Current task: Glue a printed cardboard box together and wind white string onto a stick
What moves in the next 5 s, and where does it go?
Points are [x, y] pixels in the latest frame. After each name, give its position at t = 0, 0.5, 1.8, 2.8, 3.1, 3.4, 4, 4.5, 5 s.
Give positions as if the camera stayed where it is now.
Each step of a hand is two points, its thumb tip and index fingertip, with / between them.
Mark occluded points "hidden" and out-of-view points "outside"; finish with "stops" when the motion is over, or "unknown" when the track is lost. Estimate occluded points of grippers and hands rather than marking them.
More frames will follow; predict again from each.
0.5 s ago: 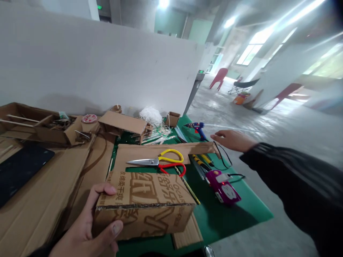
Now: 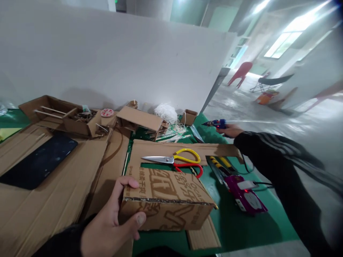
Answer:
blue hot glue gun: [218, 125] [249, 137] [172, 180] [178, 183] [176, 182] [175, 181] [180, 181] [184, 183] [189, 183]
left hand: [145, 205]/[133, 189] [148, 206]/[139, 184] stops
right hand: [218, 122]/[217, 123] [219, 165]/[210, 161] [165, 200]/[166, 194] [171, 202]/[165, 189] [170, 202]/[164, 188] [168, 201]/[162, 186] [173, 200]/[169, 186] [178, 202]/[175, 191] [183, 203]/[176, 188]

